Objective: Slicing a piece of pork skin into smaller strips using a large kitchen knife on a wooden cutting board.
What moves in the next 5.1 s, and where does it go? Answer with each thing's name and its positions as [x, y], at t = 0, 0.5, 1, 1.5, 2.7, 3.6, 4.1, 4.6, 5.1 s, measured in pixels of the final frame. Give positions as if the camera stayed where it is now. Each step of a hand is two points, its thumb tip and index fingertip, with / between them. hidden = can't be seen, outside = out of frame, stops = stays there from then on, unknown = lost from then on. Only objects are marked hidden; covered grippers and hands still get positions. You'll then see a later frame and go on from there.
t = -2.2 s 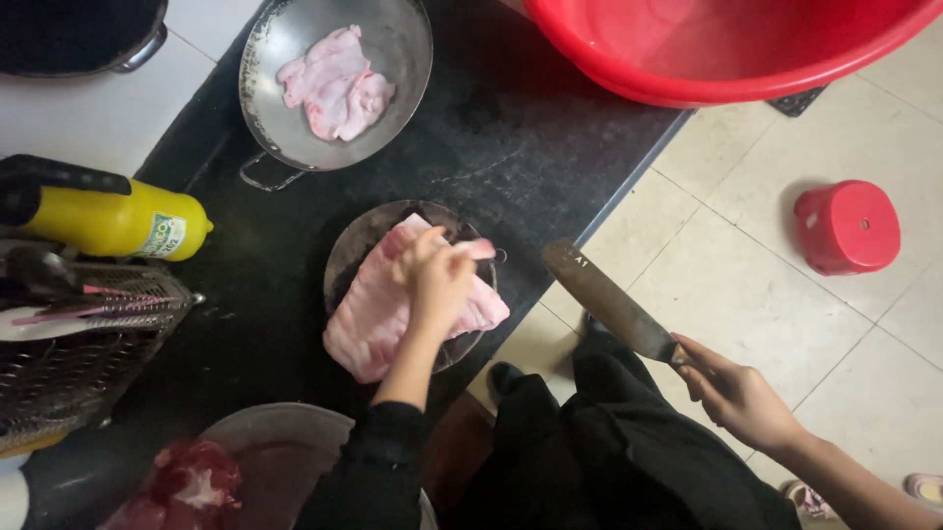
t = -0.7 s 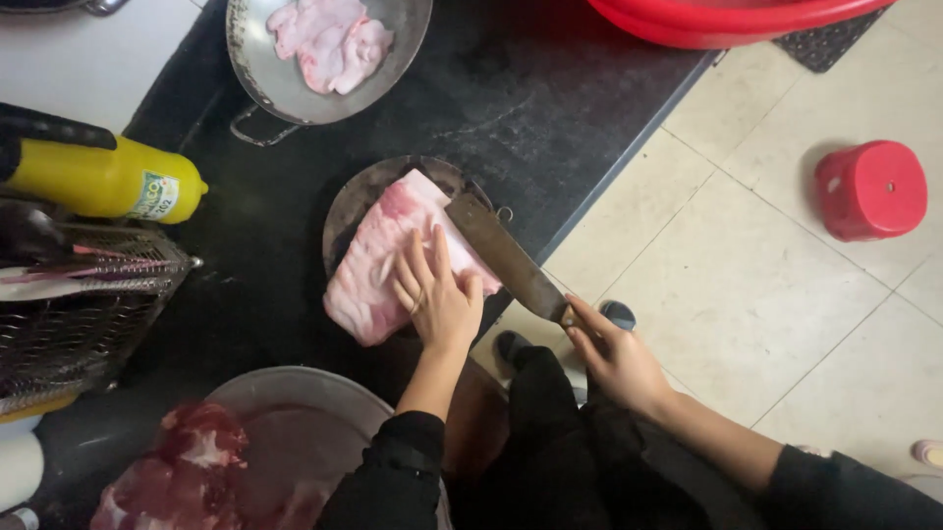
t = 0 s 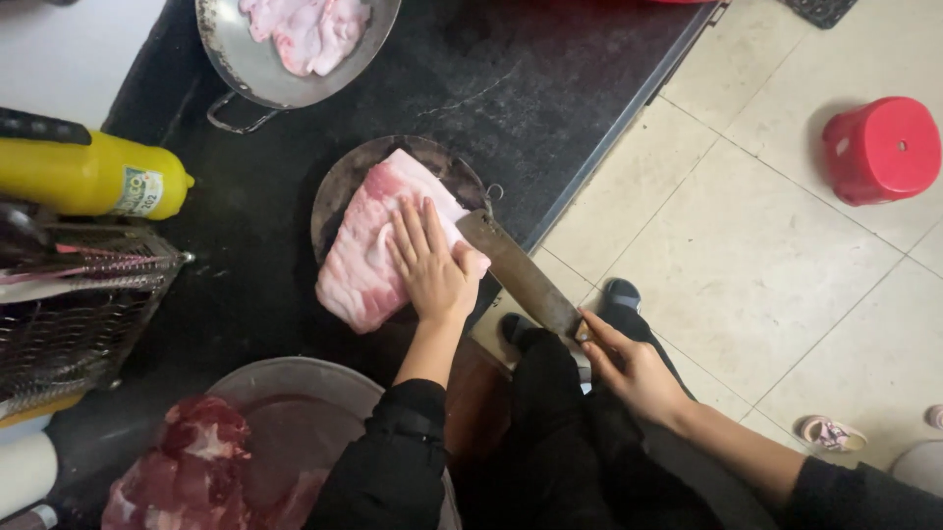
large kitchen knife: [530, 287] [491, 241] [444, 200] [487, 257] [655, 304] [469, 249] [440, 226] [455, 250] [536, 286]
left hand: [458, 247]/[426, 202] [454, 253]/[422, 203] [454, 254]/[423, 204] [455, 255]/[426, 205] [454, 257]/[459, 247] [413, 237]/[386, 203] [412, 239]/[383, 201] [407, 236]/[376, 199] [390, 274]/[370, 219]
right hand: [582, 348]/[576, 309] [543, 302]/[538, 269] [489, 246]/[491, 225] [531, 309]/[529, 283] [718, 362]/[700, 334] [531, 320]/[525, 278] [499, 290]/[489, 251] [515, 313]/[505, 272] [623, 344]/[607, 308]

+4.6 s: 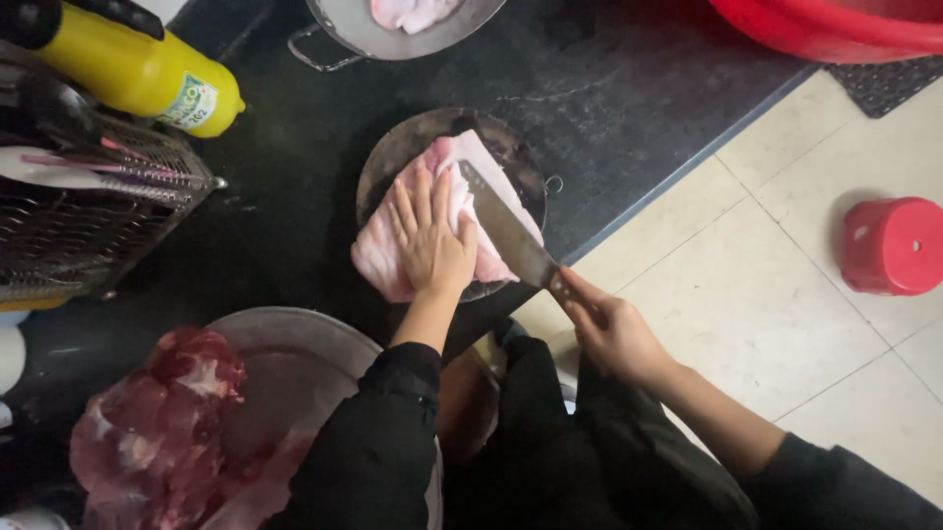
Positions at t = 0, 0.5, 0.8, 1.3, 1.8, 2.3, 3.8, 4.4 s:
large kitchen knife: [516, 240] [584, 294] [567, 243] [502, 206] [473, 184] [492, 219] [592, 357] [553, 287]
left hand: [465, 215]/[445, 170] [437, 248]/[437, 188] [467, 207]/[472, 195] [443, 192]/[427, 158] [442, 195]/[421, 161] [440, 201]/[413, 168] [462, 291]/[475, 265] [462, 257]/[465, 235]
right hand: [564, 316]/[560, 274] [663, 372]/[650, 333] [621, 336]/[619, 290] [558, 287]/[554, 247] [526, 243]/[517, 209] [557, 276]/[543, 244] [673, 425]/[654, 391] [596, 339]/[588, 308]

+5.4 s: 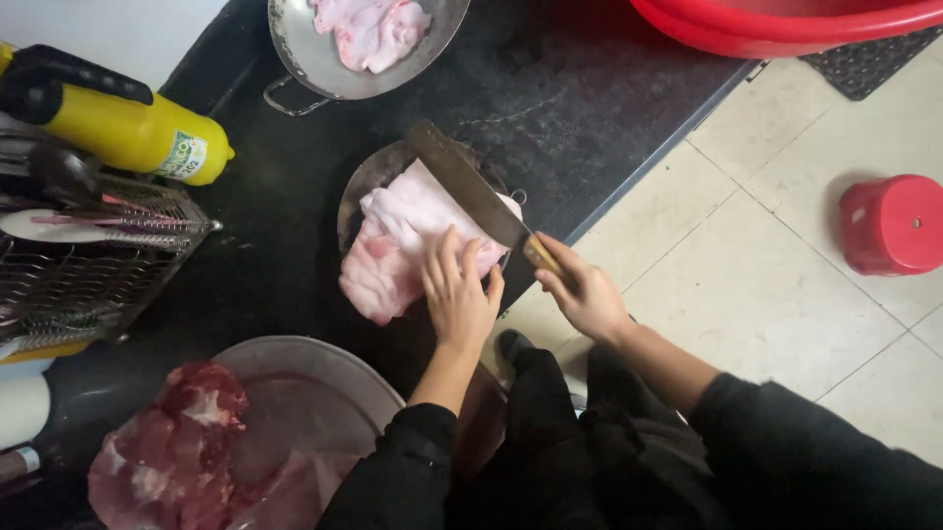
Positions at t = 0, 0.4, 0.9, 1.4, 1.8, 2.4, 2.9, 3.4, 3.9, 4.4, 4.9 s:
large kitchen knife: [479, 200] [488, 232] [546, 316] [478, 226] [459, 237] [537, 328] [496, 263] [448, 237] [462, 275] [446, 256] [494, 329]
left hand: [495, 267]/[478, 242] [478, 269]/[478, 254] [444, 288]/[452, 282] [457, 275]/[434, 243] [441, 271]/[420, 265] [418, 293]/[405, 272] [404, 299]/[380, 286] [438, 298]/[433, 288] [428, 262]/[401, 229] [435, 262]/[412, 232] [427, 271]/[408, 241]
right hand: [534, 273]/[533, 234] [549, 299]/[542, 260] [612, 383]/[601, 338] [529, 299]/[525, 251] [504, 313]/[501, 269] [616, 403]/[601, 354] [549, 337]/[546, 292] [502, 316]/[501, 277] [498, 347]/[499, 300] [494, 333]/[489, 290] [550, 397]/[540, 352]

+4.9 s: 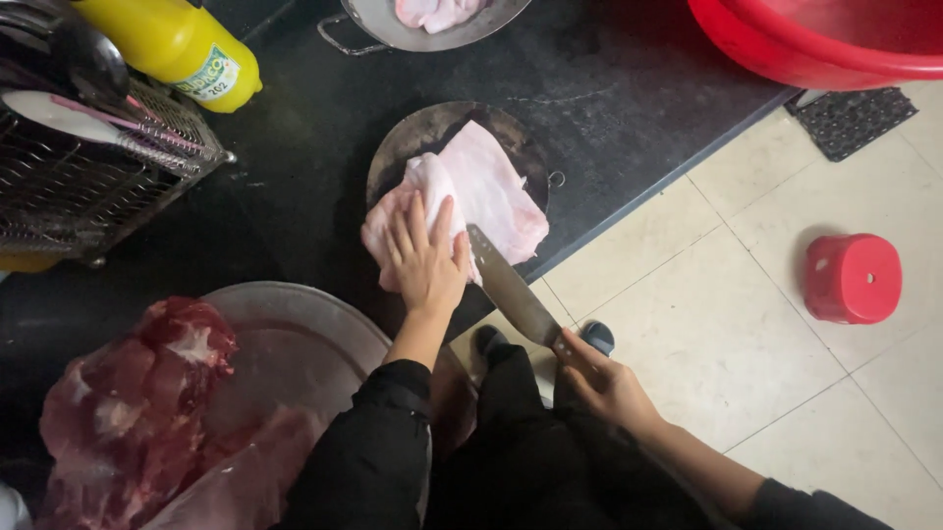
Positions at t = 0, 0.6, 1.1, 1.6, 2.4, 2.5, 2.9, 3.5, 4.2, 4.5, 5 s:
large kitchen knife: [519, 300] [685, 293] [641, 258] [640, 278] [552, 319] [537, 303] [513, 261] [556, 191] [575, 108] [628, 115] [538, 124]
slab of pork skin: [463, 203] [467, 203] [467, 203] [463, 206] [467, 200] [466, 197] [469, 186] [473, 154] [481, 148] [487, 148] [494, 149]
left hand: [461, 233]/[449, 199] [458, 274]/[477, 270] [466, 277]/[465, 269] [428, 282]/[427, 278] [453, 235]/[456, 234] [453, 233]/[455, 232] [461, 226]/[470, 219] [509, 176]/[504, 180] [521, 192]/[516, 178] [517, 166]/[497, 151] [464, 168]/[438, 140]
right hand: [567, 373]/[562, 328] [718, 383]/[715, 360] [667, 305]/[664, 298] [657, 346]/[661, 330] [606, 350]/[592, 339] [588, 337]/[575, 324] [544, 281]/[534, 276] [600, 202]/[590, 192] [610, 141]/[607, 133] [668, 191]/[667, 138] [610, 181]/[594, 135]

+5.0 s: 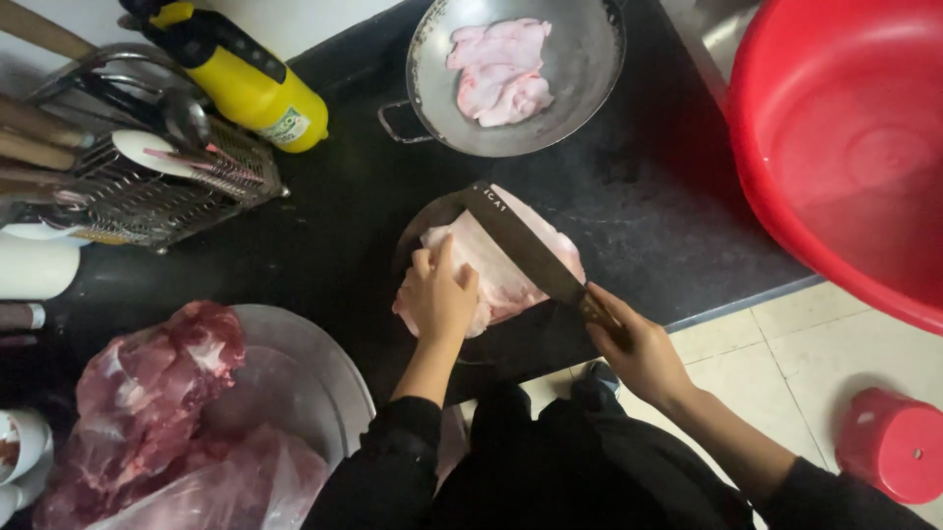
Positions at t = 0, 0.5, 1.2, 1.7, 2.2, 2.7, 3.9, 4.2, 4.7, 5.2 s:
large kitchen knife: [536, 259] [517, 271] [503, 274] [530, 321] [572, 369] [622, 346] [530, 399] [564, 456] [516, 309] [486, 320]
left hand: [466, 271]/[449, 241] [455, 253]/[426, 257] [450, 259]/[436, 272] [447, 275]/[431, 284] [427, 301]/[415, 310] [497, 326]/[503, 314] [485, 335]/[485, 307] [452, 344]/[472, 344] [454, 307]/[427, 276] [451, 314]/[432, 317]
right hand: [589, 333]/[585, 285] [571, 325]/[561, 289] [545, 310]/[535, 280] [586, 378]/[575, 339] [644, 430]/[630, 389] [688, 429]/[679, 383] [576, 479]/[575, 431] outside/[619, 494] [548, 391]/[556, 350] [522, 400]/[527, 357]

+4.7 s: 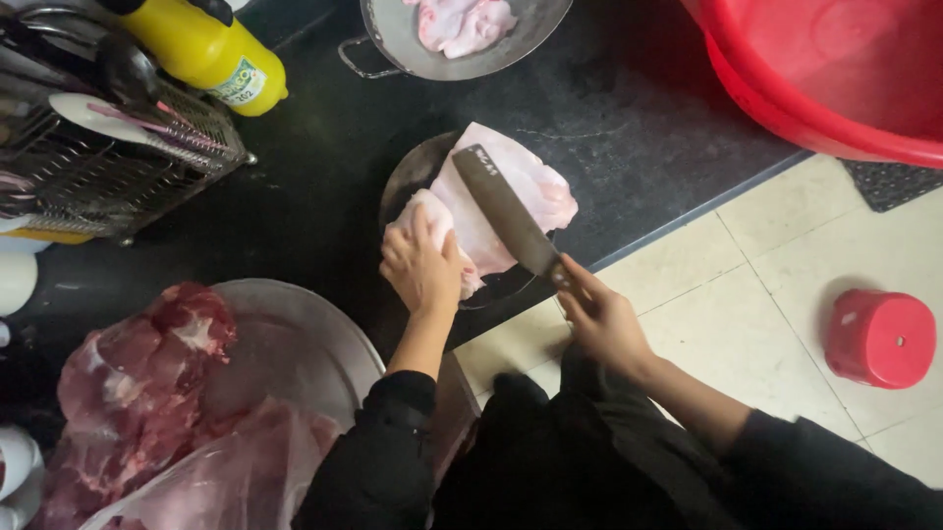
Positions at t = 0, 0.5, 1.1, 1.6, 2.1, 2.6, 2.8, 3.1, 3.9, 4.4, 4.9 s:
large kitchen knife: [516, 224] [487, 241] [483, 258] [545, 334] [527, 267] [471, 257] [452, 241] [448, 246] [509, 290] [427, 254] [500, 331]
piece of pork fat: hidden hidden hidden hidden hidden hidden hidden hidden [409, 280] [403, 285] [375, 298]
left hand: [451, 238]/[419, 208] [449, 247]/[430, 253] [446, 253]/[432, 257] [413, 281]/[398, 282] [435, 258]/[436, 246] [414, 237]/[391, 240] [413, 237]/[391, 235] [408, 244]/[384, 240] [391, 294]/[382, 290] [378, 292]/[369, 294] [350, 306]/[355, 307]
right hand: [560, 298]/[562, 258] [535, 314]/[533, 273] [525, 315]/[521, 276] [615, 399]/[604, 356] [583, 335]/[576, 292] [522, 322]/[520, 281] [494, 300]/[494, 263] [500, 308]/[494, 270] [573, 352]/[568, 308] [477, 311]/[474, 273] [560, 395]/[547, 340]

